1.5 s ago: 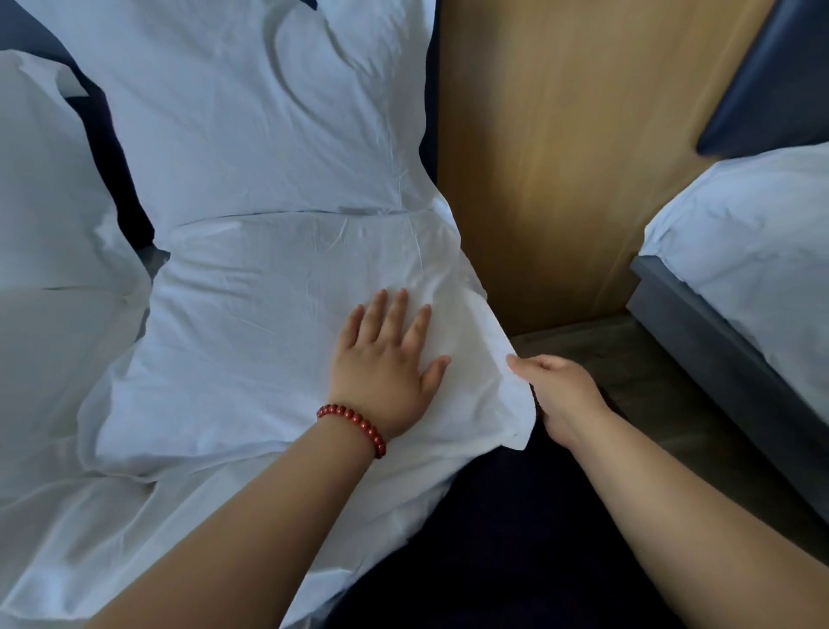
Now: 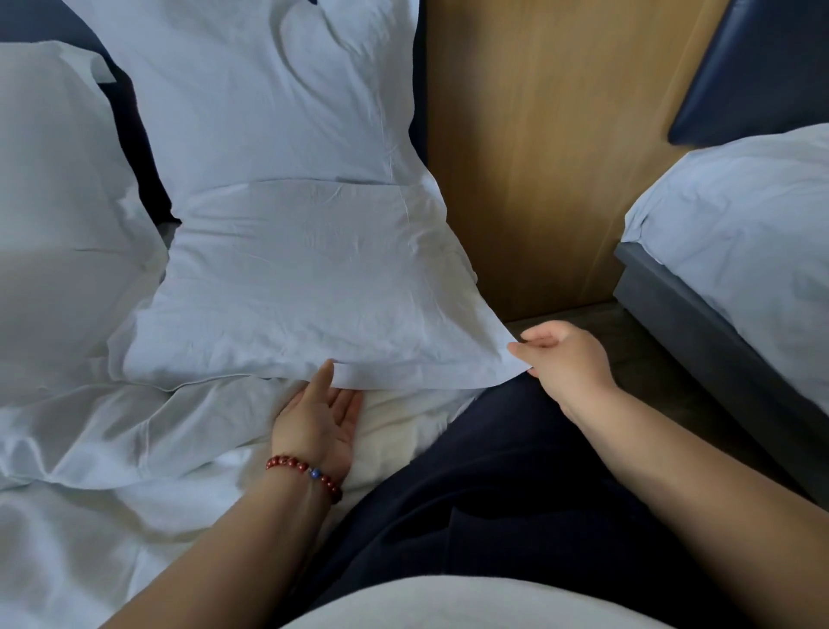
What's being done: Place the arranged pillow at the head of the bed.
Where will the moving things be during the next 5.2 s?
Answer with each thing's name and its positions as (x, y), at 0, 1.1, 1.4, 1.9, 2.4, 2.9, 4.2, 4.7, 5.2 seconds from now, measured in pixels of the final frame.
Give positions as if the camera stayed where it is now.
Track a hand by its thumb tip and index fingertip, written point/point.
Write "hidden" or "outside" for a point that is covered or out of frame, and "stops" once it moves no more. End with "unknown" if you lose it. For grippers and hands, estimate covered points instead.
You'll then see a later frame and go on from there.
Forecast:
white pillow: (317, 285) (302, 289) (302, 286) (297, 285) (294, 284) (297, 278) (282, 289) (278, 293) (307, 303)
left hand: (338, 369)/(339, 370) (213, 392)/(218, 393) (193, 365)/(201, 373) (68, 371)/(78, 362) (80, 353)/(57, 343) (125, 343)/(117, 361) (12, 364)/(19, 377) (8, 345)/(19, 351) (101, 262)/(106, 292)
right hand: (511, 340)/(520, 336) (290, 342)/(276, 276) (283, 355)/(268, 286) (281, 350)/(265, 283) (216, 365)/(197, 289) (197, 342)/(191, 277) (229, 323)/(221, 258) (210, 310)/(215, 258) (227, 225)/(231, 191)

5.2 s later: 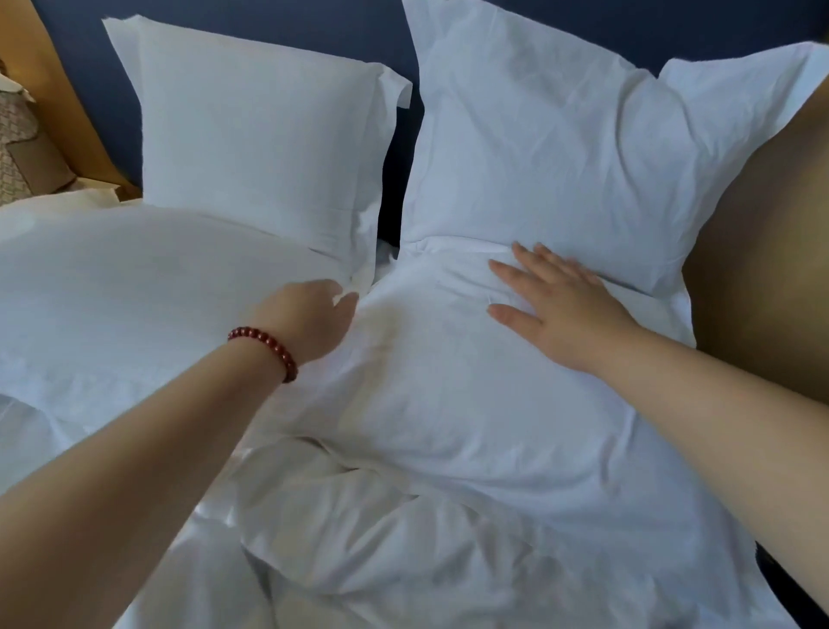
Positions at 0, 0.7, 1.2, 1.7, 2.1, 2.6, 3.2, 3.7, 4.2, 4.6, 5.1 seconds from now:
white pillow: (505, 396) (484, 385) (474, 387) (490, 384) (503, 390) (504, 397) (522, 339) stops
white pillow with pointed corners: (563, 156) (563, 156) (563, 156) (563, 156) (563, 156) (563, 156) (563, 156) (565, 192) (573, 188) (581, 194) (586, 189)
left hand: (351, 289)/(336, 313) (404, 251)/(409, 260) (379, 251)/(386, 257) (370, 245)/(379, 257) (446, 230)/(455, 247) (463, 233)/(455, 259) (547, 129)/(552, 105) (637, 77)/(606, 89) (746, 55)/(693, 87) (691, 86)/(651, 109) (669, 85)/(633, 109)
right hand: (491, 304)/(494, 258) (427, 252)/(426, 232) (433, 255)/(434, 234) (431, 264)/(435, 241) (454, 260)/(476, 251) (477, 265)/(496, 250) (584, 146)/(580, 109) (730, 101)/(718, 124) (805, 72)/(793, 110) outside/(824, 101) outside/(822, 126)

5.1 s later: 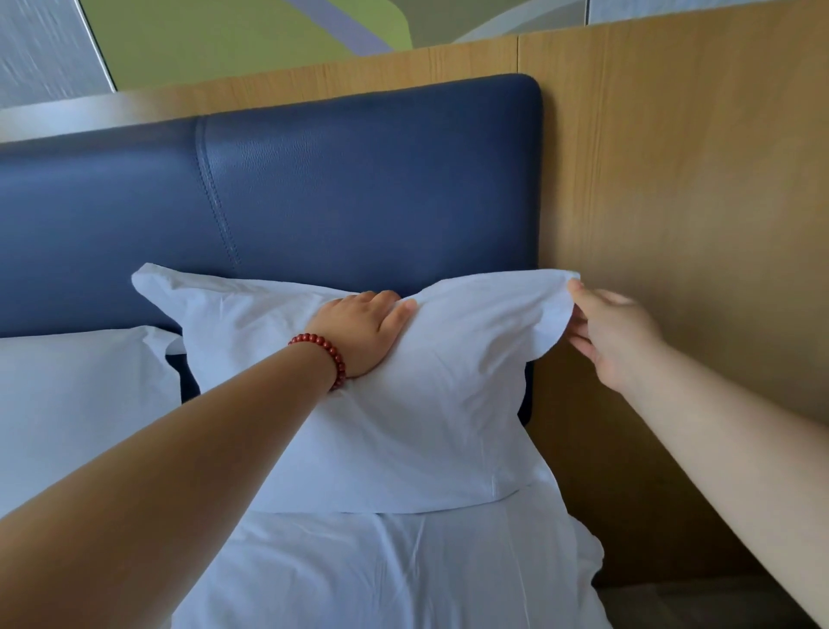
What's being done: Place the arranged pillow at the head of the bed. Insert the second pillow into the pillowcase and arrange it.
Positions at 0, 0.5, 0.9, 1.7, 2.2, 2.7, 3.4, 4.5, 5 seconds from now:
white pillow with pointed corners: (382, 402) (377, 398) (391, 403) (396, 405) (394, 400) (381, 396) (353, 387) stops
left hand: (406, 300)/(397, 315) (299, 301)/(318, 296) (247, 308)/(259, 309) (206, 318)/(227, 327) (294, 308)/(312, 308) (330, 293)/(345, 299) (437, 341)/(451, 327) outside outside
right hand: (567, 283)/(567, 292) (385, 257)/(424, 218) (340, 314)/(376, 327) (253, 325)/(289, 315) (310, 313)/(330, 315) (339, 299)/(357, 304) (498, 318)/(494, 326) outside outside

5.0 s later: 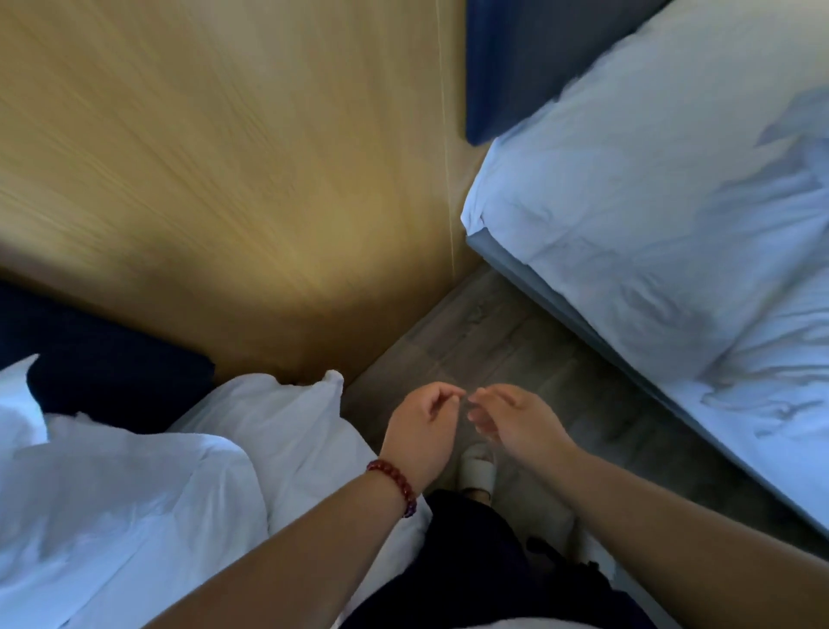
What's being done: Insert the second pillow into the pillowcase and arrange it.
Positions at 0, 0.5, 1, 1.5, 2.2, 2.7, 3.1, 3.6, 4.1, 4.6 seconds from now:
left hand: (453, 394)/(469, 398) (576, 380)/(594, 385) outside outside outside outside outside outside outside outside
right hand: (479, 392)/(468, 407) (608, 381)/(592, 386) outside outside outside outside outside outside outside outside

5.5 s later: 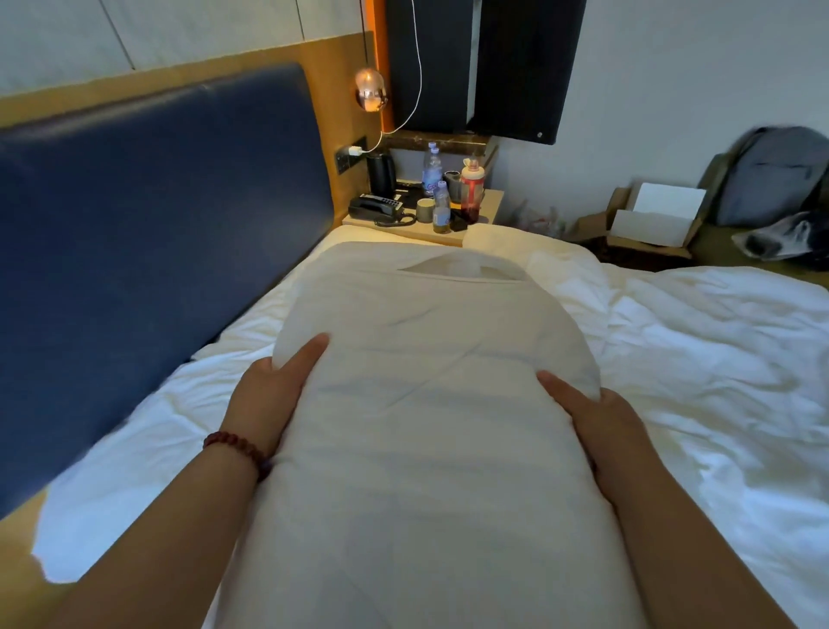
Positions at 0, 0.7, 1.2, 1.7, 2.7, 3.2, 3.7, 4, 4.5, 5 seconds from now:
white pillow with open flap: (434, 434) (51, 569) outside (40, 421) (149, 242) (305, 222) (355, 271) (361, 272) (366, 284) (369, 291)
left hand: (320, 329)/(317, 362) outside outside outside (109, 161)/(123, 174) (261, 166)/(262, 178) (324, 225)/(311, 232) (356, 245)/(350, 235) (358, 263)/(350, 249) (361, 269)/(353, 256)
right hand: (539, 373)/(555, 387) (229, 447)/(301, 441) (153, 456)/(212, 455) (163, 365)/(209, 374) (247, 198)/(280, 211) (361, 189)/(386, 205) (395, 245)/(421, 258) (371, 246)/(387, 236) (375, 264)/(389, 255) (377, 273)/(390, 263)

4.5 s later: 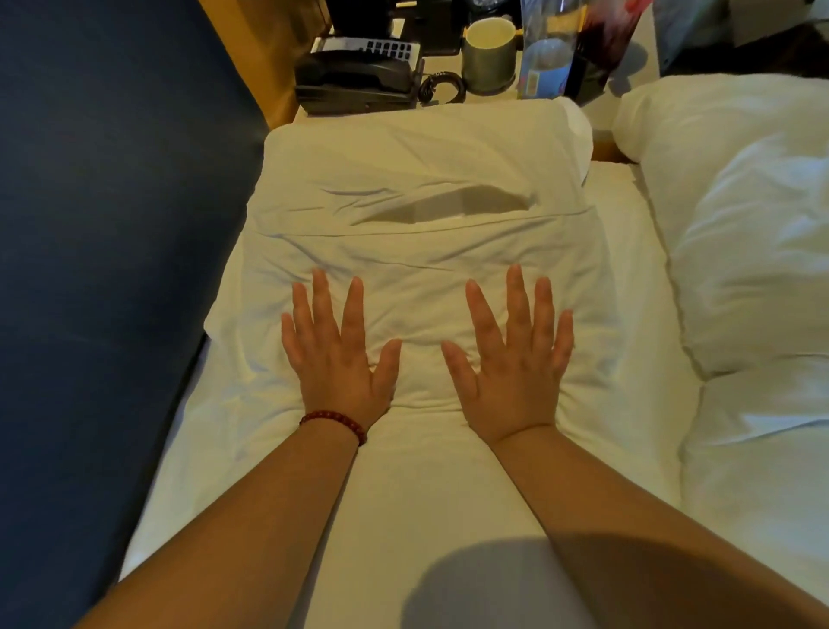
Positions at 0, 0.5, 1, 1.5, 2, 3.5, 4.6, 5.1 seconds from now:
white pillow with open flap: (427, 376) (426, 361) (416, 356) (405, 346) (414, 354) outside (446, 283) (428, 342)
left hand: (394, 330)/(353, 278) (401, 331)/(364, 284) (409, 331)/(375, 287) (411, 335)/(382, 292) (413, 341)/(387, 305) outside (356, 229)/(327, 260) (312, 299)/(298, 318)
right hand: (449, 336)/(477, 282) (450, 335)/(475, 288) (453, 336)/(477, 290) (456, 336)/(473, 292) (455, 336)/(474, 301) unknown

